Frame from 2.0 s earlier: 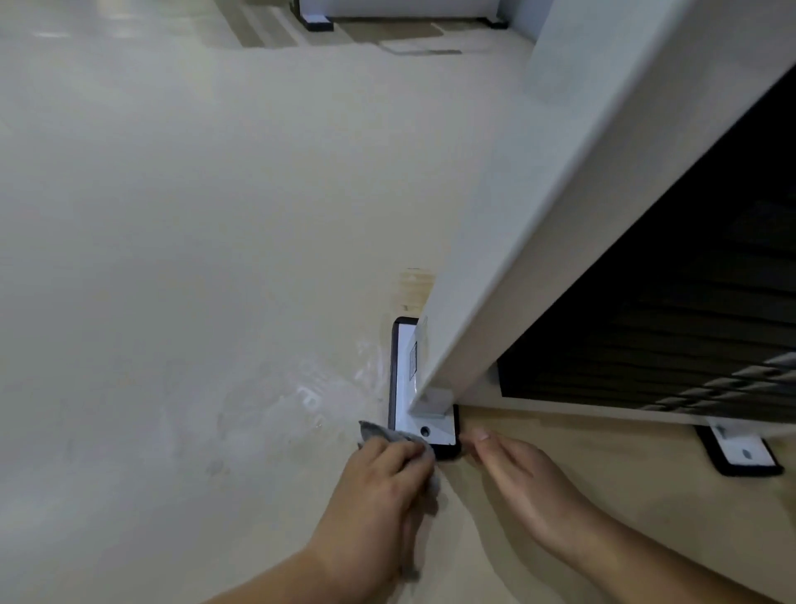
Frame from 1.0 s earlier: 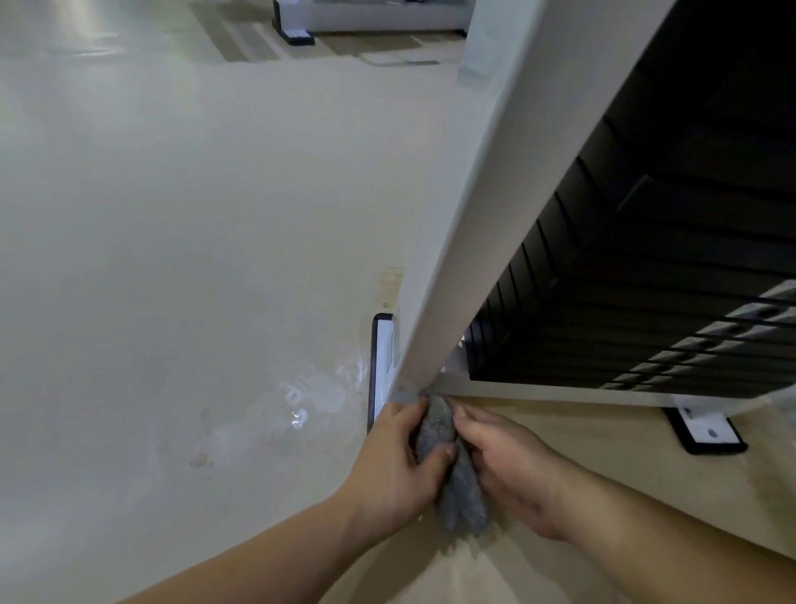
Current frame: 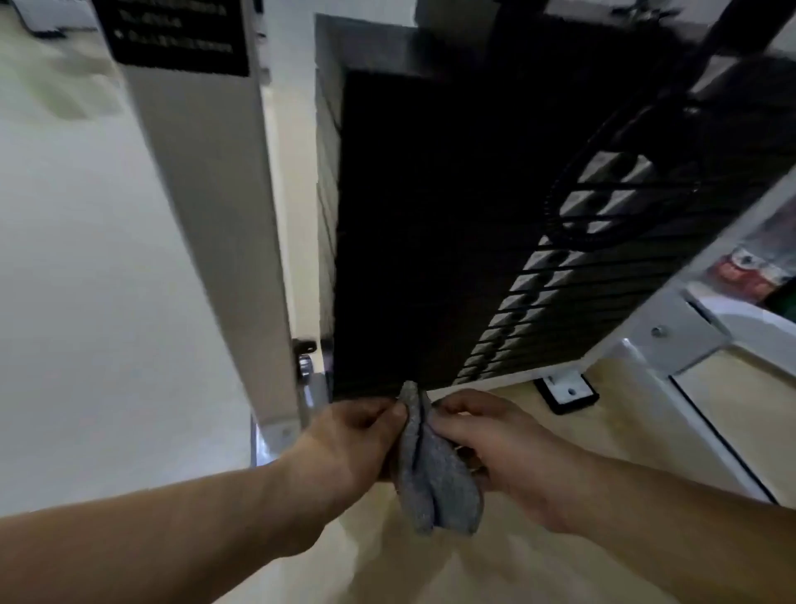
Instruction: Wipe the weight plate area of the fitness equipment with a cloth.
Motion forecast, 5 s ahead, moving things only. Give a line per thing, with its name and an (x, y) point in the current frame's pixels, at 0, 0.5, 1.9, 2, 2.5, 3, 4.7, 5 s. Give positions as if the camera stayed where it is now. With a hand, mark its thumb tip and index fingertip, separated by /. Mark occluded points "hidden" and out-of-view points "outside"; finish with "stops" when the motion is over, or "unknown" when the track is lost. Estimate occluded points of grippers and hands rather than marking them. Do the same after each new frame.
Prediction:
gray cloth: (432, 467) (636, 410) (658, 303) (657, 315) outside outside outside outside
left hand: (403, 405)/(426, 425) (605, 376)/(610, 373) (627, 293)/(645, 328) (634, 288)/(653, 321) outside outside outside outside
right hand: (422, 412)/(419, 423) (637, 355)/(629, 377) (690, 288)/(691, 271) (691, 287)/(686, 260) outside outside outside outside

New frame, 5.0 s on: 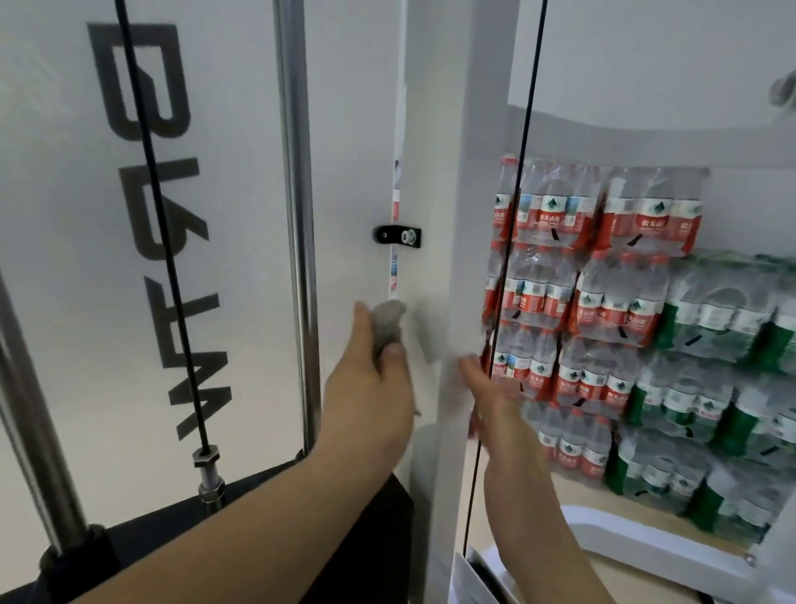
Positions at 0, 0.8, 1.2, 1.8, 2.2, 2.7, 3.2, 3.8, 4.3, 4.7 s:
gray cloth: (389, 326) (415, 353) (427, 365) (458, 520) (453, 561) outside outside outside outside outside

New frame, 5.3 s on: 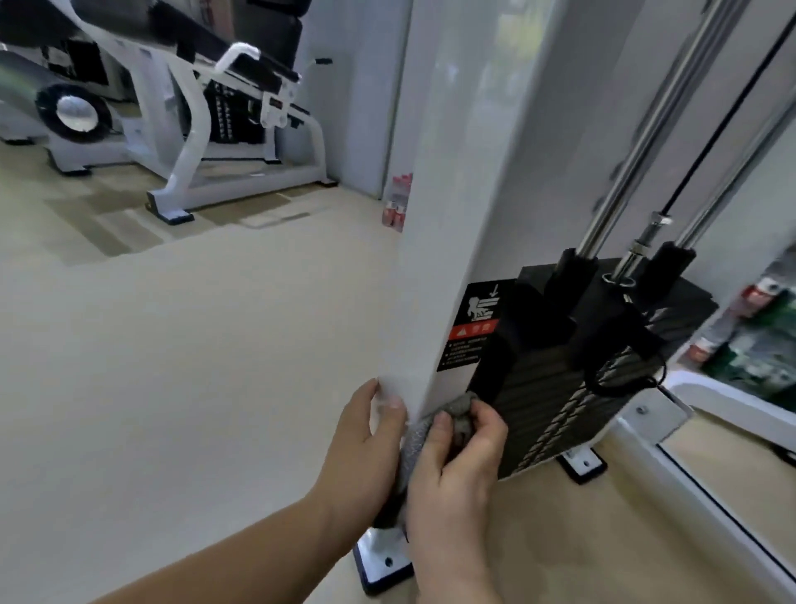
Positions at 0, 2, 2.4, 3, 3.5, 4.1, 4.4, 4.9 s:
gray cloth: (420, 442) (397, 480) (391, 534) (393, 556) outside (325, 487) (327, 494) (343, 542)
left hand: (399, 381)/(384, 367) (342, 507)/(359, 533) (322, 552)/(331, 534) (323, 593)/(320, 570) (360, 583)/(364, 565) (352, 527)/(355, 488) (353, 522)/(344, 474) (366, 558)/(358, 506)
right hand: (444, 414)/(465, 398) (386, 472)/(435, 459) (372, 548)/(414, 507) (367, 599)/(373, 574) (369, 577)/(347, 583) (392, 557)/(407, 532) (386, 563)/(410, 527) (388, 573)/(407, 529)

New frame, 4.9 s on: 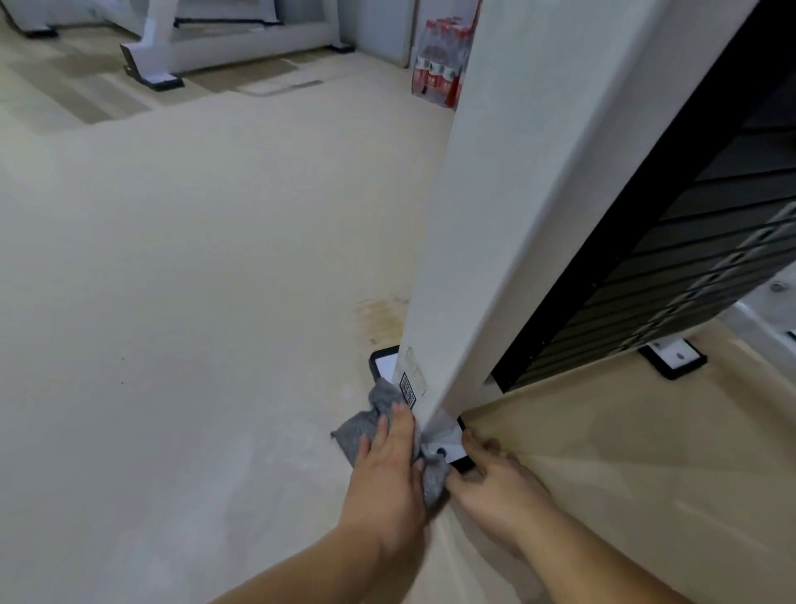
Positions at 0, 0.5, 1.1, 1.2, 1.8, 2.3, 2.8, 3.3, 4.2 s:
gray cloth: (386, 430) (446, 369) (497, 257) outside outside outside outside hidden hidden
left hand: (415, 448)/(402, 390) (418, 307)/(449, 333) (443, 165)/(443, 213) outside outside outside outside outside outside
right hand: (443, 465)/(462, 420) (521, 352)/(526, 383) outside outside outside outside outside/(609, 76) unknown

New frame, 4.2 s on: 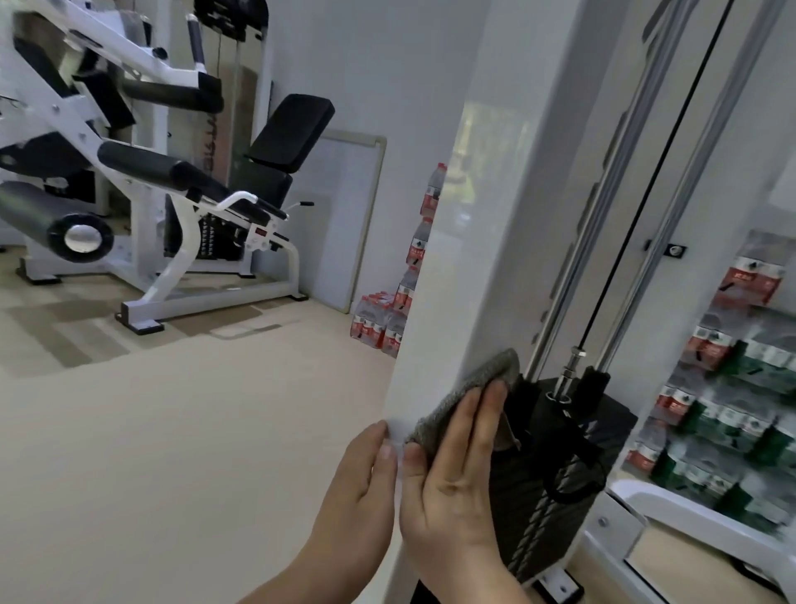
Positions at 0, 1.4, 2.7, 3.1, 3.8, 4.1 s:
gray cloth: (463, 394) (537, 246) (539, 354) (498, 389) (514, 398) (517, 351)
left hand: (389, 441)/(389, 414) (471, 279)/(480, 212) (514, 247)/(530, 194) (509, 249)/(493, 206) (500, 334)/(505, 355) (501, 287)/(547, 326)
right hand: (418, 435)/(480, 384) (513, 269)/(563, 204) (549, 258)/(541, 216) (484, 375)/(504, 316) (505, 434)/(520, 355) (542, 373)/(504, 289)

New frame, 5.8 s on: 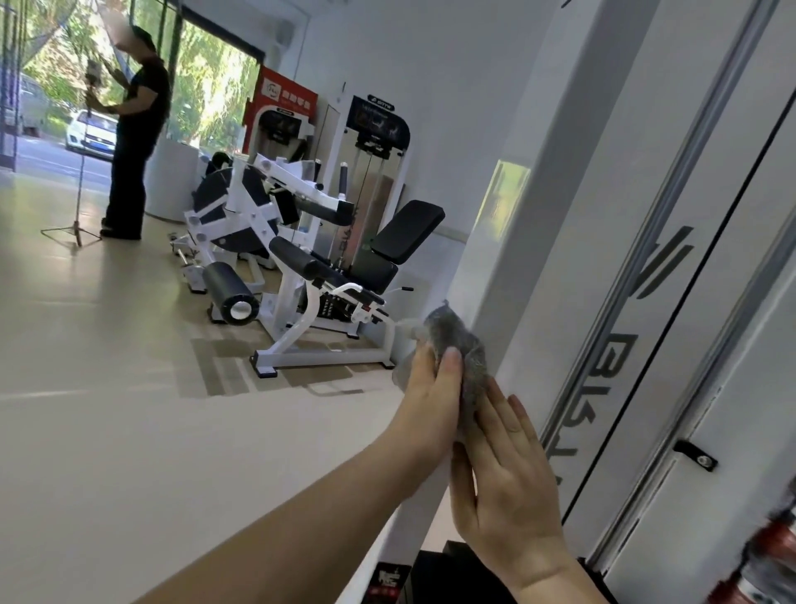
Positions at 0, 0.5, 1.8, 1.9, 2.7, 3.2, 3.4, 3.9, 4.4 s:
gray cloth: hidden (470, 293) (620, 123) (600, 100) (641, 8) outside outside outside outside
right hand: (459, 441)/(460, 388) (512, 322)/(514, 285) (639, 102)/(664, 128) (608, 84)/(648, 100) (599, 6)/(677, 12) outside outside outside outside

